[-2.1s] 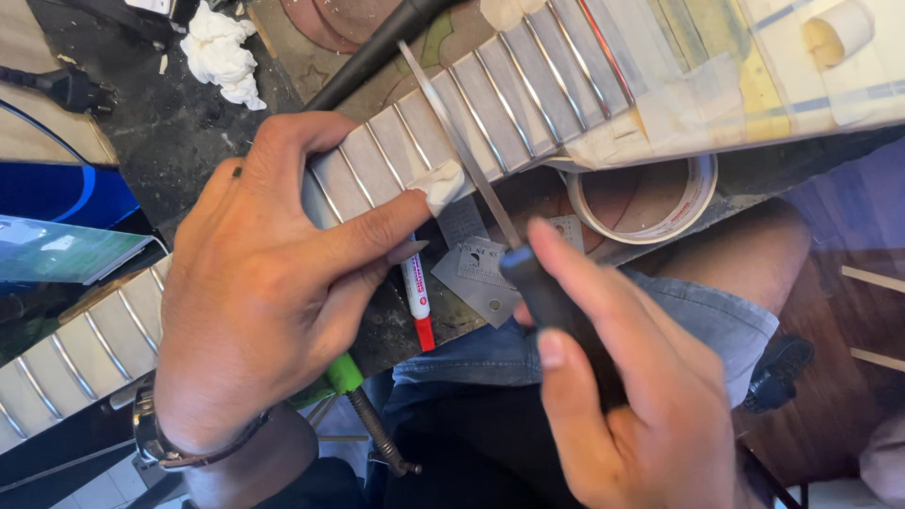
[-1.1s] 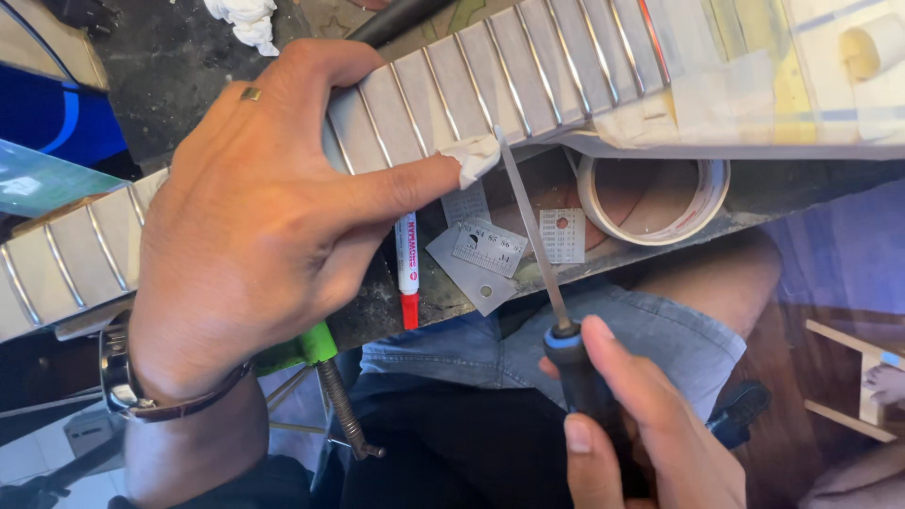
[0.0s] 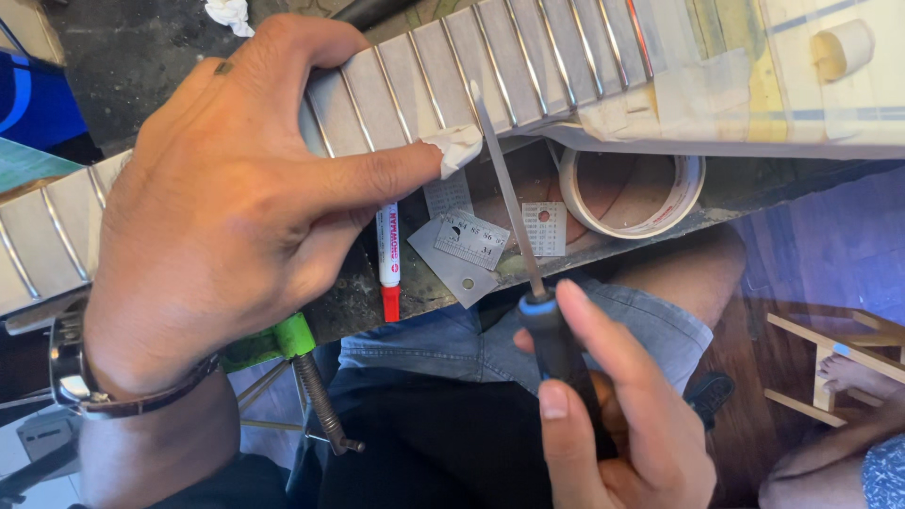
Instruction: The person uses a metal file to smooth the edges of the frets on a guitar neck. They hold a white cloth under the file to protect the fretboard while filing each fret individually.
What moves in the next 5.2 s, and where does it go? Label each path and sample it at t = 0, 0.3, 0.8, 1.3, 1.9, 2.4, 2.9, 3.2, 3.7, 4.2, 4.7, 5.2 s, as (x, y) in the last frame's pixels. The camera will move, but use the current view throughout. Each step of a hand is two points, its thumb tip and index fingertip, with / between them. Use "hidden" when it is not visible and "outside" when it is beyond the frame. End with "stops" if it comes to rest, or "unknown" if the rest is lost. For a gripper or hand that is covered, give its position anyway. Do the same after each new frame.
metal file with black and blue handle: (536, 283) (510, 206) (523, 244) (529, 235) (543, 255) (513, 232) (537, 293) (510, 214) (505, 203) (514, 164) (549, 307) (548, 295)
left hand: (352, 177)/(427, 170) (361, 180)/(426, 166) (358, 181)/(427, 170) (352, 176)/(423, 167) (368, 185)/(424, 167) (359, 193)/(429, 169) (349, 193)/(425, 167) (343, 178)/(435, 164) (354, 181)/(429, 157) (362, 185)/(429, 157) (373, 166)/(417, 165) (351, 169)/(436, 165)
right hand: (558, 377)/(573, 292) (541, 307)/(552, 202) (554, 340)/(570, 244) (548, 336)/(567, 235) (555, 352)/(580, 261) (530, 323)/(531, 247) (554, 388)/(577, 307) (536, 298)/(531, 221) (528, 301)/(523, 206) (541, 273)/(552, 164) (584, 397)/(589, 317) (574, 382)/(579, 305)

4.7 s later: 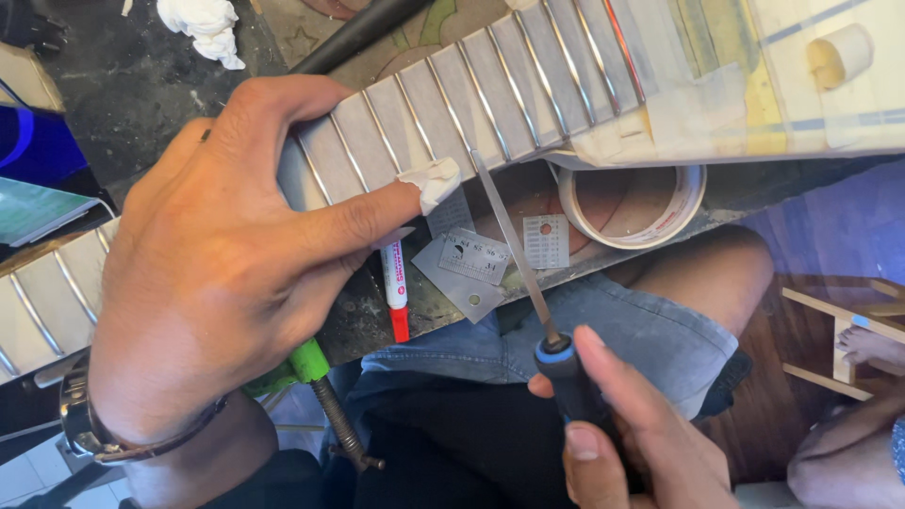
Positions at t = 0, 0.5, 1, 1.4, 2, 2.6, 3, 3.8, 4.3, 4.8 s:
metal file with black and blue handle: (549, 328) (546, 318) (537, 307) (540, 333) (488, 216) (530, 310) (526, 293) (535, 316) (531, 316) (500, 258)
left hand: (363, 205)/(407, 202) (342, 210)/(425, 200) (346, 220)/(423, 200) (353, 218)/(420, 200) (348, 219)/(411, 182) (355, 228)/(419, 194) (364, 220)/(416, 183) (360, 212)/(417, 174) (366, 218)/(415, 171) (357, 226)/(413, 171)
right hand: (587, 418)/(589, 336) (576, 405)/(577, 327) (559, 391)/(562, 326) (596, 398)/(528, 372) (516, 317)/(503, 237) (553, 385)/(542, 318) (556, 390)/(543, 306) (557, 401)/(549, 331) (566, 404)/(545, 340) (528, 333)/(489, 273)

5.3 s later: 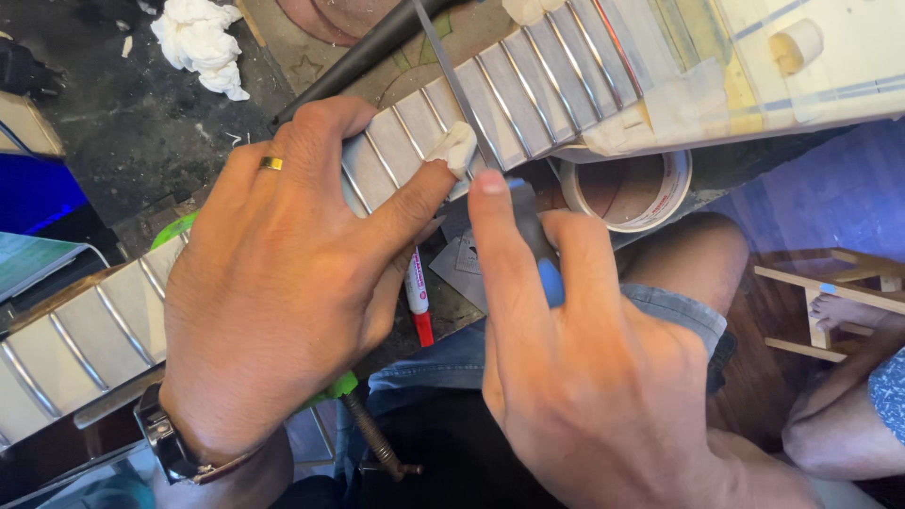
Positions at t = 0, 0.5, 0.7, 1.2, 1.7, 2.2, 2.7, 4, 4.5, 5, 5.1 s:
metal file with black and blue handle: (493, 167) (533, 233) (525, 218) (497, 160) (502, 169) (531, 222) (539, 264) (624, 273) (653, 295) (708, 338) (691, 320)
left hand: (404, 224)/(443, 158) (407, 218)/(444, 164) (405, 225)/(446, 166) (409, 217)/(442, 160) (400, 224)/(446, 178) (409, 226)/(442, 169) (407, 222)/(447, 176) (405, 238)/(453, 182) (401, 238)/(458, 172) (417, 229)/(460, 189) (415, 229)/(461, 196)
right hand: (544, 275)/(491, 170) (568, 330)/(553, 246) (556, 318)/(543, 230) (531, 267)/(513, 170) (538, 275)/(518, 188) (592, 292)/(520, 220) (596, 345)/(542, 288) (637, 292)/(647, 284) unknown

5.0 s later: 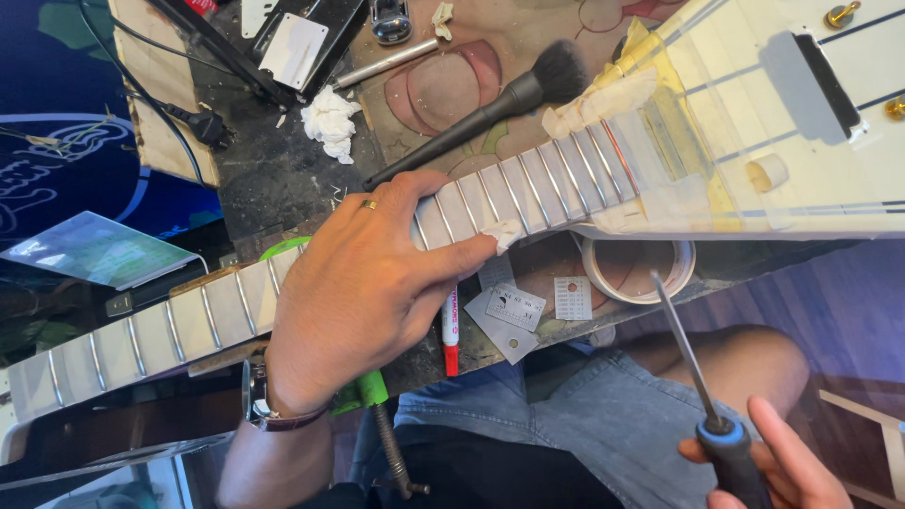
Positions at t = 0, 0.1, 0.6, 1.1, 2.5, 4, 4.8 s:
metal file with black and blue handle: (711, 414) (691, 391) (579, 352) (552, 302) (539, 263) (571, 342) (561, 311)
left hand: (456, 268)/(493, 243) (455, 268)/(492, 248) (441, 259)/(485, 254) (435, 274)/(489, 238) (455, 262)/(486, 220) (455, 258)/(488, 246) (458, 257)/(490, 222)
right hand: (705, 487)/(744, 392) (691, 469)/(731, 377) (601, 417)/(605, 362) (567, 365)/(567, 301) (571, 329)/(553, 272) (592, 413)/(593, 353) (586, 379)/(586, 312)

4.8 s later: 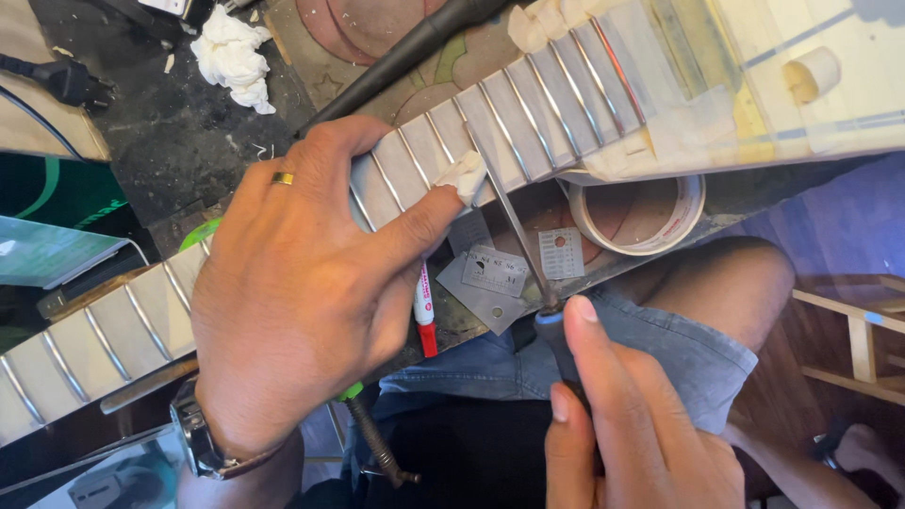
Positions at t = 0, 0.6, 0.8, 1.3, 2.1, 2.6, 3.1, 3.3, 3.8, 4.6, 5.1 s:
metal file with black and blue handle: (546, 296) (510, 229) (563, 346) (541, 308) (505, 224) (566, 342) (570, 338) (521, 246) (571, 344) (610, 272) (567, 337)
left hand: (412, 239)/(449, 191) (406, 249)/(449, 206) (405, 249)/(454, 208) (399, 257)/(450, 203) (411, 254)/(458, 216) (409, 251)/(459, 213) (416, 244)/(452, 203) (408, 249)/(450, 206) (404, 250)/(459, 211) (416, 237)/(450, 224) (402, 245)/(457, 222)
right hand: (581, 376)/(577, 296) (562, 319)/(510, 249) (600, 376)/(554, 342) (581, 352)/(535, 311) (553, 331)/(506, 241) (623, 420)/(572, 355) (625, 412)/(576, 343) (562, 351)/(527, 270) (612, 403)/(573, 365) (628, 359)/(647, 280) (596, 399)/(580, 359)

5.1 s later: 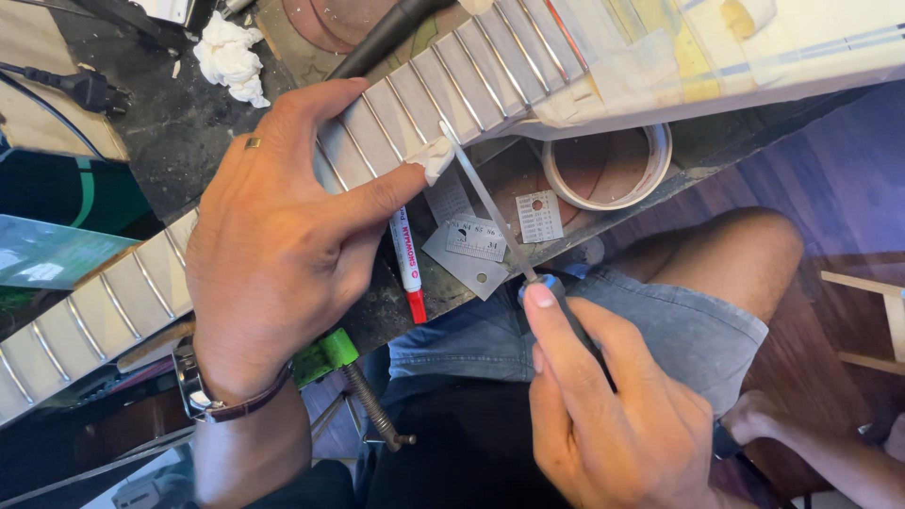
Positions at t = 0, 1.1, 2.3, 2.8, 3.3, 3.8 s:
metal file with black and blue handle: (530, 274) (538, 254) (524, 215) (494, 185) (530, 269) (517, 232)
right hand: (562, 333)/(543, 293) (581, 329)/(575, 249) (572, 287)/(563, 208) (539, 252)/(524, 186) (559, 337)/(535, 284) (559, 307)/(525, 252)

